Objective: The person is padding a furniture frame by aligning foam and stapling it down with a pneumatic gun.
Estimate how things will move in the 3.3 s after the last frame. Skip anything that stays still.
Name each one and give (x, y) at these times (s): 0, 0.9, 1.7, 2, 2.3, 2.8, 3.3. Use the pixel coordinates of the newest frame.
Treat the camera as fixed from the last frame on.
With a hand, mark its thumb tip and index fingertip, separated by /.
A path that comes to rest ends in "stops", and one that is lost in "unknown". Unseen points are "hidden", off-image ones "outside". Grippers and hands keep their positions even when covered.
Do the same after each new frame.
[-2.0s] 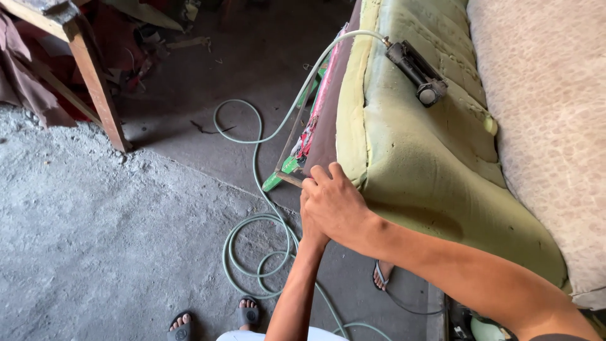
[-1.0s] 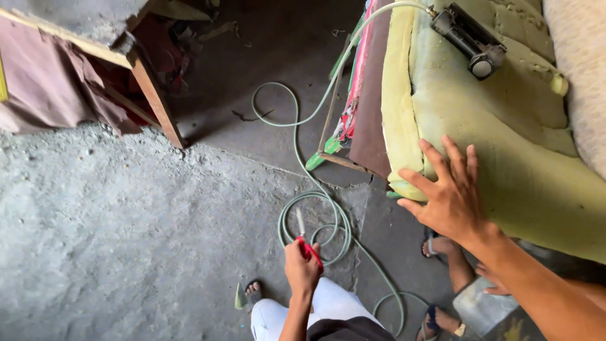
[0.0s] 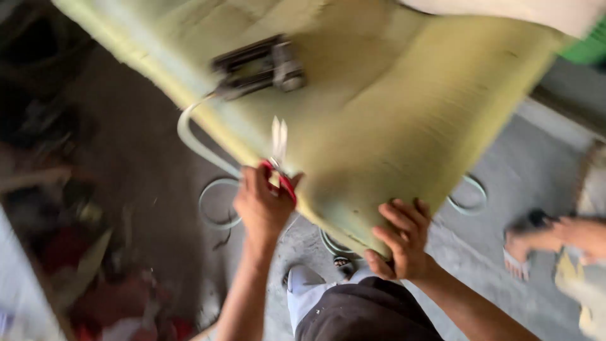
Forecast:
red-handled scissors: (277, 165) (308, 92) stops
black pneumatic staple gun: (260, 68) (260, 68) (260, 68) (260, 68) (260, 68) (260, 68) (270, 60)
left hand: (299, 177)/(272, 173) (368, 233)/(401, 230) (379, 240)/(375, 235) (367, 247)/(379, 236) (377, 247)/(380, 239) (384, 256)/(394, 248) (280, 83)/(274, 55)
right hand: (367, 254)/(374, 225) (361, 237)/(390, 239) (366, 233)/(375, 230) (359, 239)/(379, 231) (364, 236)/(368, 233) (371, 247)/(371, 246) (367, 238)/(370, 231)

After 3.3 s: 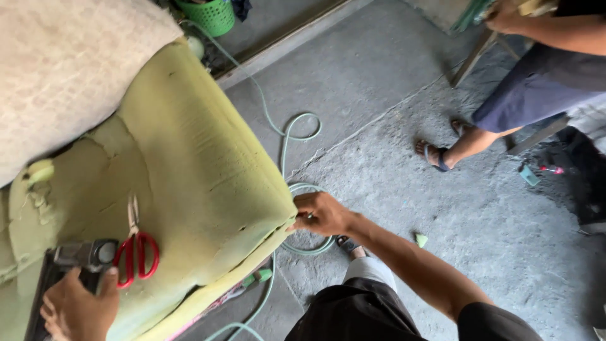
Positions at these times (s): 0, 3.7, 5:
black pneumatic staple gun: (76, 275) (381, 306) (350, 247)
left hand: (111, 269)/(75, 268) (400, 308)/(387, 318) (368, 241)/(338, 239)
right hand: (289, 227)/(285, 223) (417, 184)/(416, 179) (306, 198)/(292, 203)

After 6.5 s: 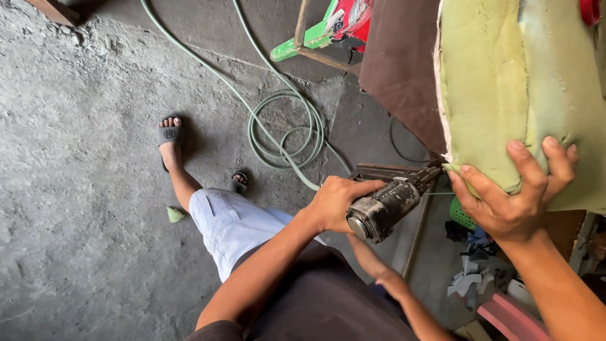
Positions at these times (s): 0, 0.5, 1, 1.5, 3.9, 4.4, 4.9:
red-handled scissors: (591, 9) (591, 9) (591, 9) (591, 9) outside outside outside
black pneumatic staple gun: (390, 201) (398, 188) (399, 170) (226, 177) hidden hidden outside
left hand: (366, 221)/(383, 185) (379, 201)/(397, 174) (365, 188)/(383, 174) (239, 195)/(241, 179) unknown
right hand: (452, 173)/(464, 178) (456, 175)/(464, 179) (454, 176)/(462, 178) (492, 183)/(584, 164) outside outside outside

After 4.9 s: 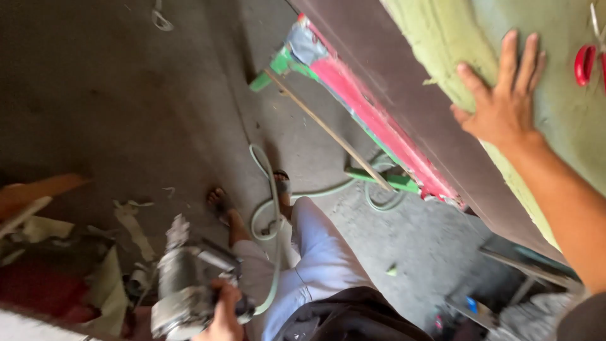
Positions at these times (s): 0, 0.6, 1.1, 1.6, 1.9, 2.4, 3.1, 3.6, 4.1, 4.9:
black pneumatic staple gun: (192, 282) (335, 228) (428, 179) (452, 150) (436, 152) (437, 127) (421, 105) (407, 103) (396, 62) (376, 27)
left hand: (230, 293)/(221, 289) (336, 251)/(327, 218) (420, 194)/(422, 168) (443, 172)/(440, 144) (432, 176)/(427, 141) (433, 149)/(427, 122) (416, 127)/(413, 97) (398, 124)/(398, 93) (389, 87)/(387, 70) (363, 65)/(364, 21)
right hand: (450, 108)/(462, 65) (484, 105)/(505, 65) (466, 101)/(483, 70) (461, 100)/(474, 67) (463, 79)/(472, 48) (456, 80)/(469, 46) (438, 42)/(448, 0) outside outside outside

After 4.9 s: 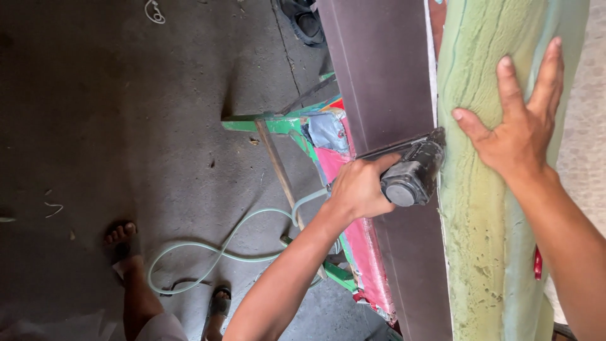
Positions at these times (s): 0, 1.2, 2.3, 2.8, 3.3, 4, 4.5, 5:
black pneumatic staple gun: (412, 170) (416, 161) (402, 114) (357, 139) (370, 38) (387, 61) (394, 49) (385, 45)
left hand: (388, 199)/(399, 157) (393, 195)/(401, 159) (379, 144)/(387, 117) (339, 174)/(351, 138) (368, 81)/(346, 36) (366, 97)/(380, 49) (368, 78)/(377, 49) (358, 75)/(373, 39)
right hand: (456, 111)/(505, 60) (464, 57)/outside (447, 53)/outside outside outside outside outside outside

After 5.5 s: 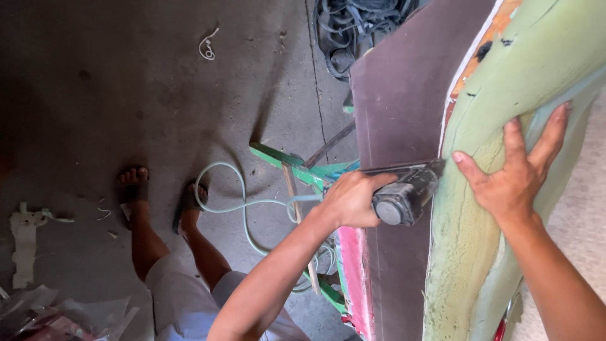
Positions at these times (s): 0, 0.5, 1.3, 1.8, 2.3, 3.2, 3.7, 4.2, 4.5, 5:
black pneumatic staple gun: (407, 191) (400, 181) (415, 158) (418, 131) (410, 133) (421, 97) (420, 96) (440, 59) (443, 57) (453, 27)
left hand: (373, 215)/(396, 181) (368, 207)/(389, 170) (377, 186)/(397, 153) (383, 159)/(405, 124) (391, 166)/(403, 119) (401, 125)/(412, 85) (396, 123)/(409, 84) (415, 88)/(428, 45) (409, 92)/(424, 44) (422, 60)/(437, 10)
right hand: (457, 153)/(511, 120) (473, 124)/(512, 114) (498, 99)/outside (480, 97)/outside (501, 97)/outside (490, 53)/outside (518, 45)/outside (536, 8)/outside outside outside

